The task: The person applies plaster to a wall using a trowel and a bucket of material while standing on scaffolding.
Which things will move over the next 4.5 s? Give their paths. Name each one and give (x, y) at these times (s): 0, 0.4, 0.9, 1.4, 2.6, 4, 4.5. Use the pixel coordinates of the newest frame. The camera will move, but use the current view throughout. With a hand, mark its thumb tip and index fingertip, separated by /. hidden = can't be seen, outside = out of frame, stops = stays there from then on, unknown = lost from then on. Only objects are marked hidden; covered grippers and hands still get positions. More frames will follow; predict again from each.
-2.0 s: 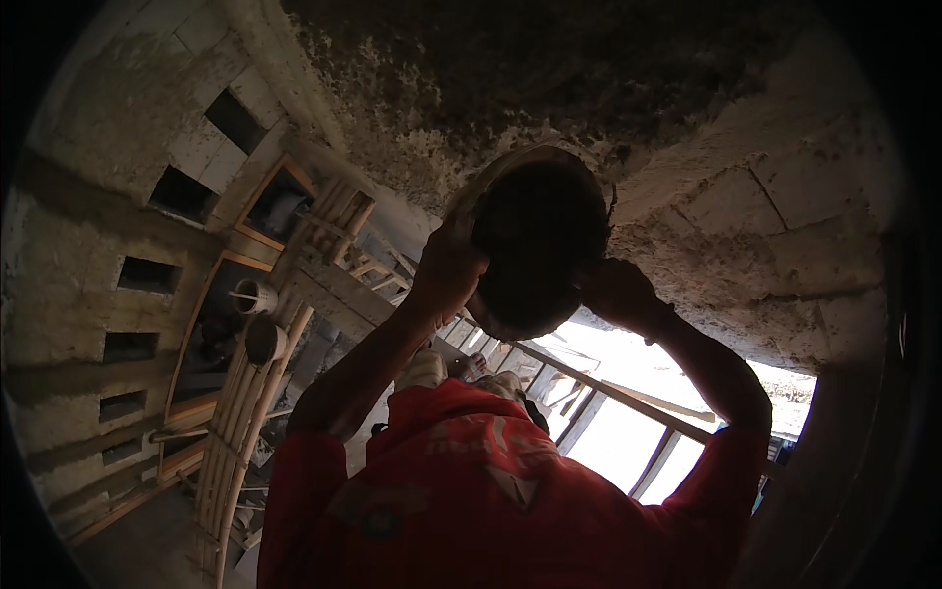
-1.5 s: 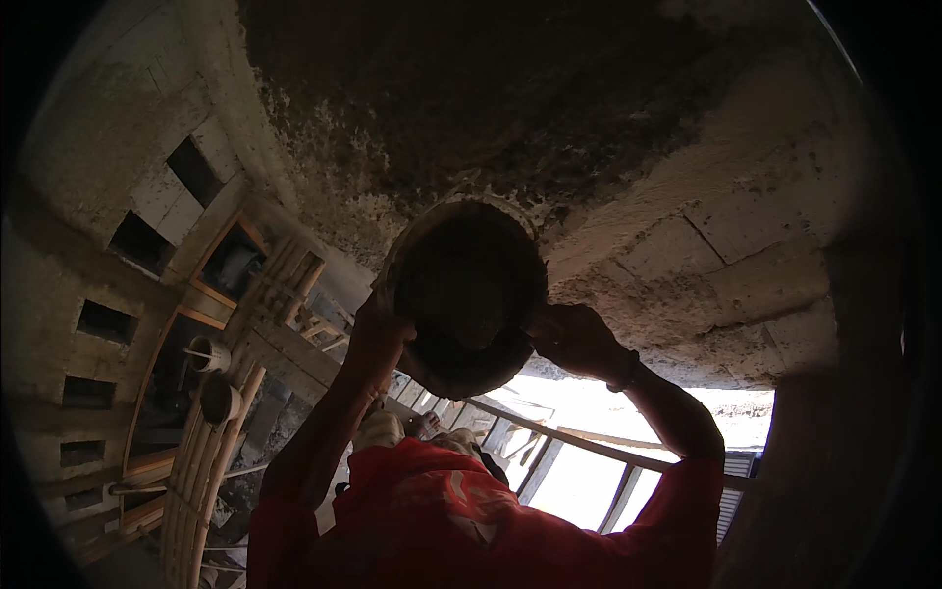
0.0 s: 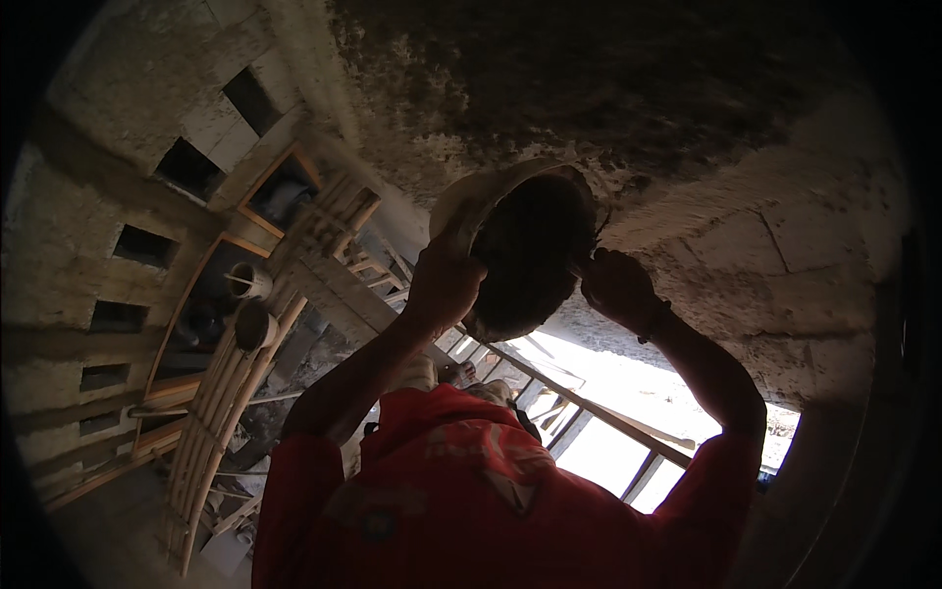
white plaster bucket: (518, 250) (499, 231) (432, 241) (396, 233) (421, 191) stops
wooden-handled trowel: (567, 262) (519, 277) (459, 183) (679, 18) (439, 183) hidden (488, 168)
left hand: (473, 269)/(470, 203) (445, 257)/(440, 214) (388, 263)/(378, 220) (359, 276)/(348, 235) (371, 235)/(368, 200) (379, 246)/(369, 208) (381, 233)/(371, 189)
right hand: (583, 279)/(577, 269) (543, 297)/(543, 287) (552, 228)/(547, 169) (698, 50)/(701, 33) (505, 218)/(503, 186) (442, 232)/(428, 217) (517, 183)/(517, 174)

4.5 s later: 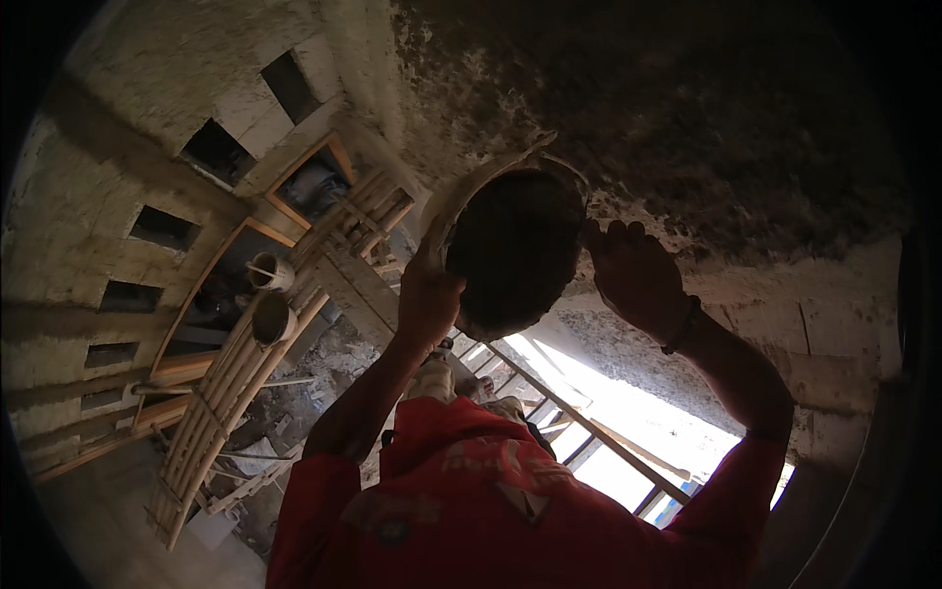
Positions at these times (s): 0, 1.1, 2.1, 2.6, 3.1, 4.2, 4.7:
white plaster bucket: (505, 246) (507, 233) (492, 260) (490, 261) (501, 264) (486, 265) (500, 257)
wooden-handled trowel: (574, 231) (545, 242) (678, 235) (528, 303) hidden (540, 249) (515, 300)
left hand: (454, 283)/(443, 229) (450, 281)/(446, 244) (453, 309)/(439, 259) (444, 311)/(429, 260) (457, 299)/(452, 265) (443, 301)/(435, 260) (454, 295)/(447, 254)
right hand: (602, 254)/(601, 243) (602, 298)/(603, 258) (692, 282)/(690, 258) (545, 319)/(531, 308) (529, 303)/(512, 288) (559, 263)/(555, 261) (542, 312)/(541, 309)

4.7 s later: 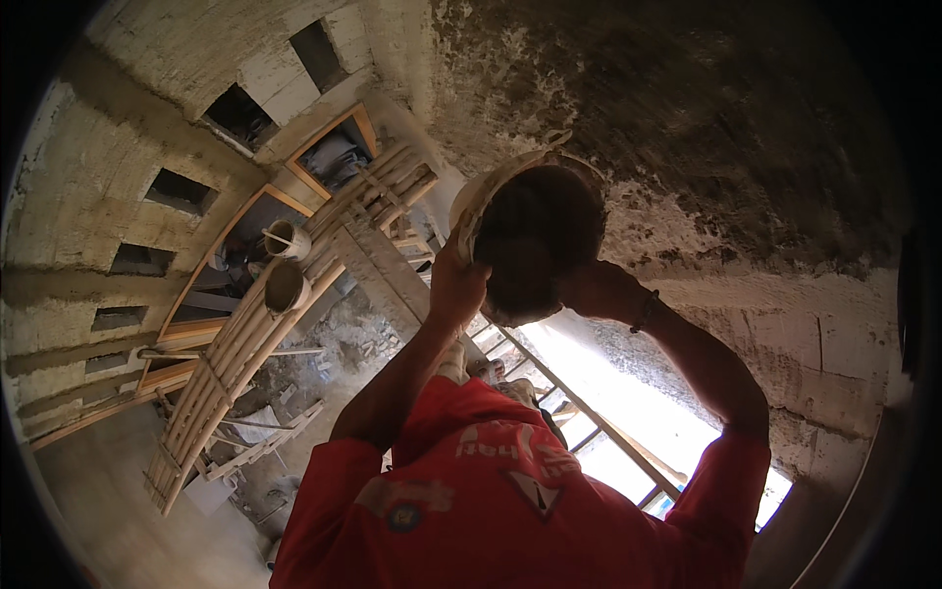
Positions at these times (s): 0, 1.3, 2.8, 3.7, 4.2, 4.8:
white plaster bucket: (530, 237) (529, 236) (439, 219) (477, 212) (501, 194) (534, 184)
wooden-handled trowel: (542, 283) (568, 276) (693, 110) (504, 213) (549, 211) (539, 201)
left hand: (481, 273)/(476, 230) (491, 259)/(478, 203) (400, 269)/(390, 231) (423, 245)/(421, 218) (456, 238)/(444, 174) (470, 228)/(465, 182)
right hand: (567, 297)/(566, 294) (567, 298)/(565, 287) (705, 137)/(703, 132) (531, 235)/(510, 216) (572, 231)/(569, 223) (576, 243)/(577, 211)

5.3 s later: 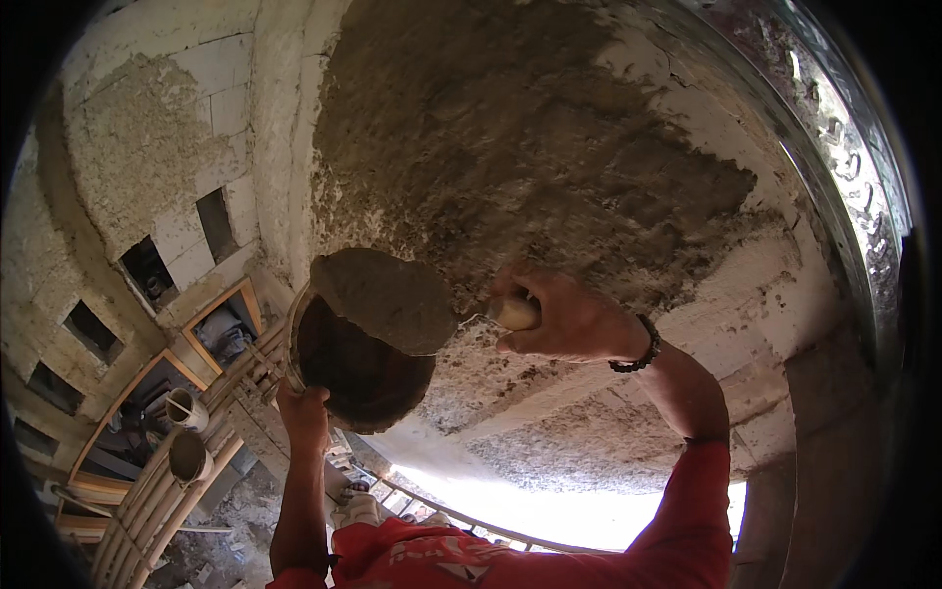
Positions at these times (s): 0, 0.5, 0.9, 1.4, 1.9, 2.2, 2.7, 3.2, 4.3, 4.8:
white plaster bucket: (359, 361) (352, 375) (367, 383) (391, 374) (402, 379) (394, 372) (377, 357) (377, 344) (266, 338) (272, 369)
wooden-handled trowel: (419, 309) (672, 133) (505, 320) (425, 363) (414, 396) (436, 369) (423, 324) (406, 389) (307, 323) (543, 164)
left hand: (321, 391)/(314, 370) (316, 427)/(301, 389) (336, 429)/(320, 392) (351, 413)/(344, 382) (358, 405)/(353, 373) (355, 398)/(345, 362) (346, 388)/(333, 344) (358, 382)/(348, 336) (245, 386)/(232, 365) (252, 409)/(243, 396)
right hand: (499, 344)/(493, 298) (670, 138)/(662, 133) (544, 347)/(546, 337) (446, 383)/(432, 366) (432, 414)/(436, 410) (452, 387)/(450, 378) (443, 343)/(437, 327) (415, 394)/(413, 386) (383, 344)/(375, 300) (534, 167)/(544, 174)

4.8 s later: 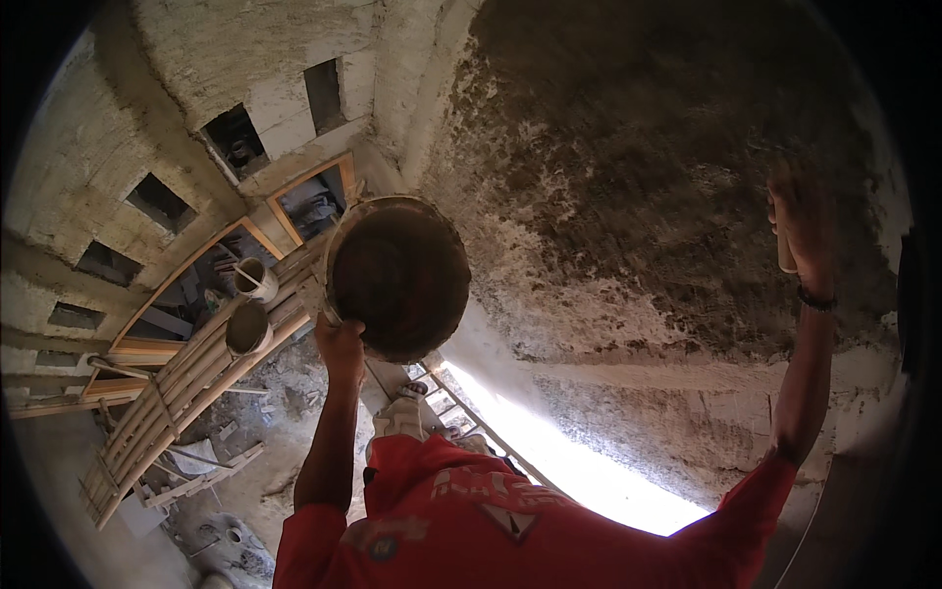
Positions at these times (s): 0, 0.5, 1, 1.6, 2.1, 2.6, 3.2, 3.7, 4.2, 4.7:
white plaster bucket: (395, 278) (464, 267) (485, 293) (498, 316) (510, 314) (515, 308) (520, 268) (497, 284) (434, 257) (361, 321)
wooden-handled trowel: (771, 184) (497, 286) (519, 318) (515, 327) (535, 328) (521, 350) (548, 298) (498, 345) (531, 276) (432, 249)
left hand: (358, 321)/(351, 302) (421, 311)/(418, 287) (421, 303)/(420, 272) (454, 335)/(454, 300) (468, 339)/(466, 302) (472, 329)/(467, 292) (477, 313)/(479, 266) (463, 302)/(452, 265) (391, 281)/(382, 270) (329, 320)/(313, 305)
right hand: (765, 184)/(765, 191) (518, 323)/(513, 312) (538, 331)/(540, 326) (526, 338)/(529, 318) (540, 349)/(545, 338) (525, 365)/(529, 347) (551, 321)/(551, 305) (512, 355)/(507, 353) (570, 325)/(576, 305) (604, 296)/(568, 197)

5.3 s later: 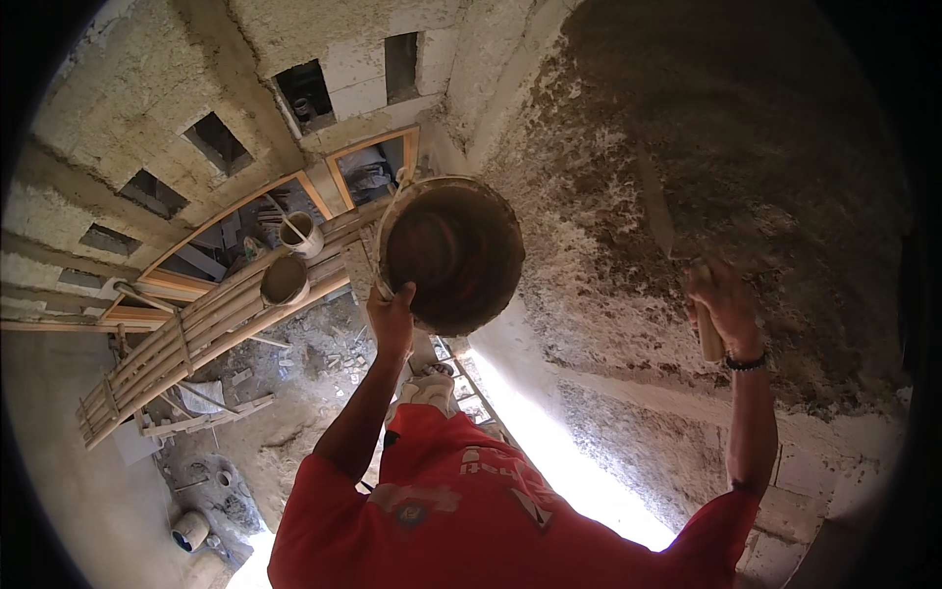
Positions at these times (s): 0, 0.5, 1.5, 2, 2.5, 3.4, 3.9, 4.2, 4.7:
white plaster bucket: (450, 255) (509, 238) (544, 246) (556, 249) (553, 244) (568, 235) (568, 225) (542, 238) (356, 296)
wooden-handled trowel: (670, 243) (518, 279) (587, 272) (560, 281) (558, 302) (586, 287) (614, 280) (538, 308) (505, 276)
left hand: (412, 285)/(401, 268) (470, 276)/(456, 254) (498, 248)/(493, 213) (505, 261)/(501, 229) (511, 271)/(511, 226) (515, 270)/(519, 225) (519, 259)/(520, 215) (499, 239)/(488, 208) (337, 283)/(324, 267)
right hand: (690, 279)/(688, 272) (519, 274)/(513, 278) (600, 295)/(598, 275) (570, 306)/(569, 287) (574, 324)/(576, 312) (595, 305)/(599, 289) (619, 306)/(622, 286) (558, 336)/(556, 328) (624, 331)/(617, 250)

